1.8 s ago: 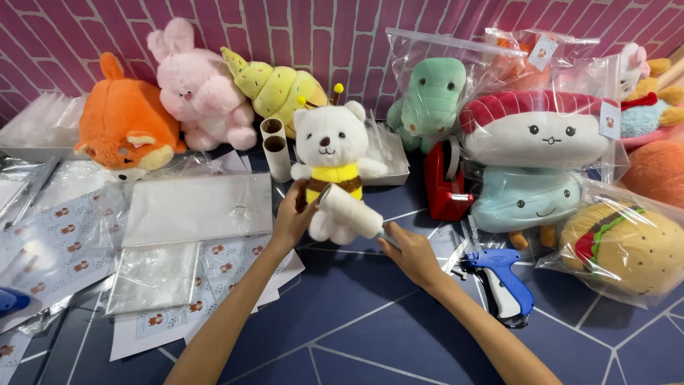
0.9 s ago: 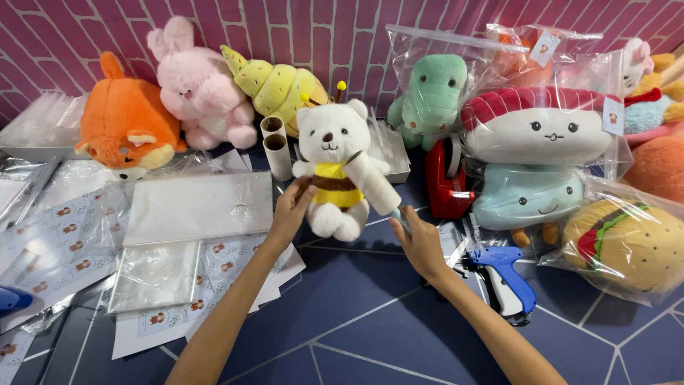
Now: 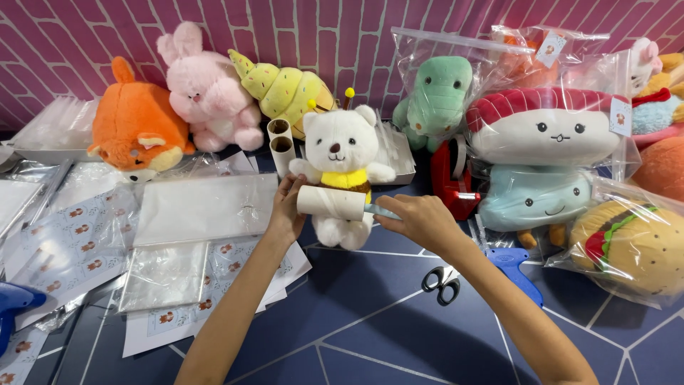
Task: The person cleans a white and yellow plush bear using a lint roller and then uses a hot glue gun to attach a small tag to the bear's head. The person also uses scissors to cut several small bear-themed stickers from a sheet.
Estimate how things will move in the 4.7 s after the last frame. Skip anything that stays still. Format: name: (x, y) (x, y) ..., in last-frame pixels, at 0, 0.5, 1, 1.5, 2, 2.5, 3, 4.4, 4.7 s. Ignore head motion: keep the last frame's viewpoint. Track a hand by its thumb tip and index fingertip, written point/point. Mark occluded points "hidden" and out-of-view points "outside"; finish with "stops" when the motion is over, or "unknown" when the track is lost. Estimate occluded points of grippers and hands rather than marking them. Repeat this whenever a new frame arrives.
white plush bear in bee costume: (342, 174) (342, 173) (337, 175) (326, 175) (330, 176) (325, 172) (314, 173) (342, 189) (345, 185)
lint roller with light blue handle: (342, 205) (356, 201) (355, 206) (389, 178) (383, 183) (413, 171) (406, 186) (418, 145) (382, 164)
left hand: (302, 175)/(302, 181) (301, 176)/(300, 181) (295, 176)/(300, 177) (304, 176)/(289, 176) (325, 188)/(295, 168) (360, 187)/(306, 173) (314, 173)/(308, 172) (326, 204)/(339, 180) (331, 200)/(331, 171)
right hand: (378, 218)/(380, 206) (387, 219)/(386, 205) (381, 223)/(382, 212) (404, 210)/(405, 204) (398, 213)/(403, 203) (422, 204)/(423, 201) (415, 215)/(416, 213) (424, 177)/(427, 180) (394, 190)/(402, 187)

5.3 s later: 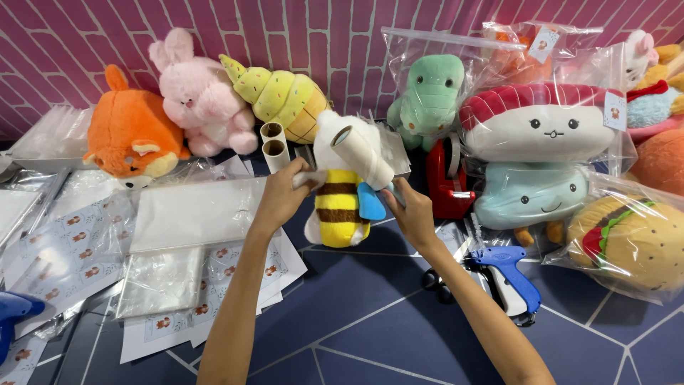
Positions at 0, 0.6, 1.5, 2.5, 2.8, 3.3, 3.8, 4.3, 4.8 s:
white plush bear in bee costume: (341, 180) (328, 175) (313, 184) (321, 193) (316, 202) (341, 189) (342, 187) (339, 180) (338, 181)
lint roller with light blue handle: (369, 165) (378, 153) (418, 137) (415, 206) stops
left hand: (316, 184)/(316, 177) (295, 185)/(307, 140) (292, 185)/(294, 148) (305, 187)/(302, 187) (323, 191)/(315, 196) (301, 157)/(267, 137) (359, 188)/(304, 137) (346, 175)/(303, 137) (343, 176)/(303, 143)
right hand: (382, 191)/(388, 184) (382, 183)/(391, 174) (431, 169)/(428, 171) (358, 208)/(357, 198) (320, 235)/(351, 182) (362, 215)/(366, 172) (365, 202)/(370, 172) (439, 211)/(433, 201) (420, 232)/(413, 226)

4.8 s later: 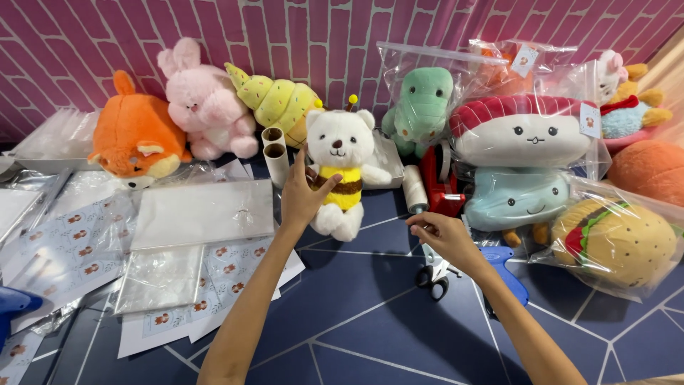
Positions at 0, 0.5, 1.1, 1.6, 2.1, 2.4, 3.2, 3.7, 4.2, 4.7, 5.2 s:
white plush bear in bee costume: (341, 172) (326, 171) stops
partly cut sheet of bear stickers: (235, 262) (235, 262) (235, 262) (254, 248) (212, 225) (208, 188) (360, 143) (324, 119) (331, 124) (338, 123) (337, 122)
black-handled scissors: (438, 272) (438, 272) (438, 272) (438, 272) (438, 272) (438, 272) (438, 272) (438, 272) (438, 272) (442, 279) (455, 281)
left hand: (342, 175)/(304, 145) (285, 210)/(281, 214) (279, 264)/(275, 265) (262, 252)/(267, 236) (229, 249)/(232, 228) (236, 244)/(232, 229) (288, 188)/(281, 186) (280, 182)/(270, 182) (282, 189)/(276, 177) (286, 188)/(280, 179) (285, 184)/(278, 172)
right hand: (414, 229)/(408, 224) (423, 234)/(416, 228) (338, 261)/(330, 263) (272, 243)/(269, 234) (272, 225)/(261, 210) (315, 200)/(300, 184) (440, 124)/(434, 113) (447, 171)/(445, 164) (419, 290)/(421, 275) (439, 296)/(453, 289) (466, 299)/(478, 303)

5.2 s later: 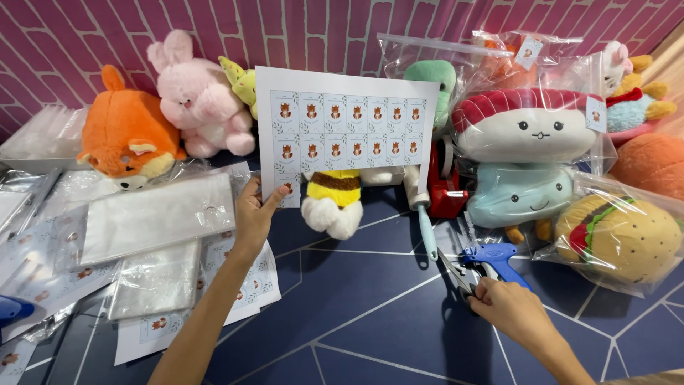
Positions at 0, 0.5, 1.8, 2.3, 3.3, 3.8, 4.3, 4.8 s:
partly cut sheet of bear stickers: (347, 127) (359, 119) (353, 106) (375, 121) (374, 126) stops
black-handled scissors: (462, 283) (465, 229) (345, 149) (356, 152) (355, 156) stops
left hand: (286, 187)/(279, 174) (292, 163)/(285, 148) (284, 86)/(269, 70) (309, 106)/(288, 80) (324, 117)/(303, 85) stops
right hand: (473, 301)/(484, 305) (486, 241)/(482, 246) (352, 175)/(347, 187) (357, 183)/(353, 193) (358, 177)/(351, 189) (356, 178)/(356, 192) stops

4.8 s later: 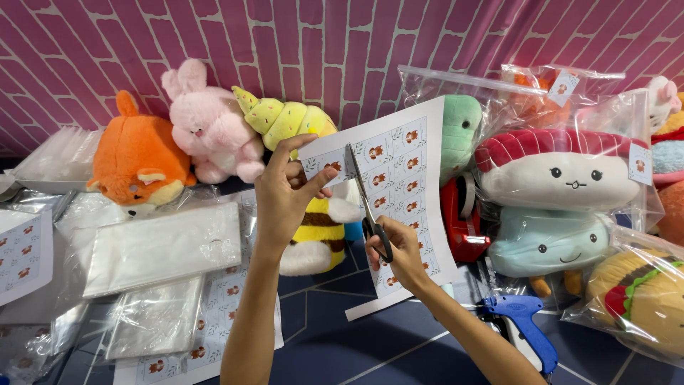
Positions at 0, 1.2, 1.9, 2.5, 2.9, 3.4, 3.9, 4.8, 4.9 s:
partly cut sheet of bear stickers: (392, 189) (388, 199) (371, 247) (382, 272) (402, 326) (392, 342) (349, 202) (359, 159) (359, 159)
black-handled scissors: (369, 214) (369, 215) (466, 184) (431, 201) (444, 208) (486, 210) (513, 221) (386, 292) (380, 284)
left hand: (335, 174)/(316, 140) (336, 173)/(317, 139) (335, 170)/(309, 126) (316, 200)/(315, 192) (319, 269)/(343, 260) (300, 307)/(330, 290) (280, 265)/(300, 196) (351, 243)/(338, 195) (353, 245)/(341, 195)
right hand: (364, 235)/(369, 248) (362, 237)/(370, 248) (456, 207)/(440, 216) (424, 219)/(407, 231) (441, 227)/(420, 237) (481, 234)/(448, 241) (518, 251)/(468, 250) (379, 324)/(384, 310) (379, 322)/(378, 309)

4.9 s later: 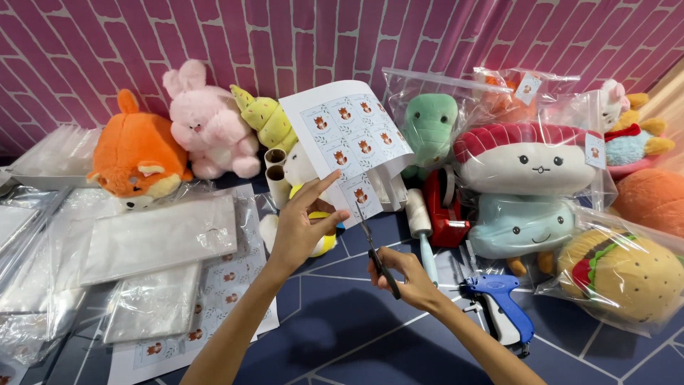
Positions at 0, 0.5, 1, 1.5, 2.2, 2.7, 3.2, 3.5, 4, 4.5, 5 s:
left hand: (347, 214)/(336, 170) (347, 218)/(311, 168) (346, 218)/(316, 164) (347, 220)/(315, 163) (347, 219)/(315, 161) stops

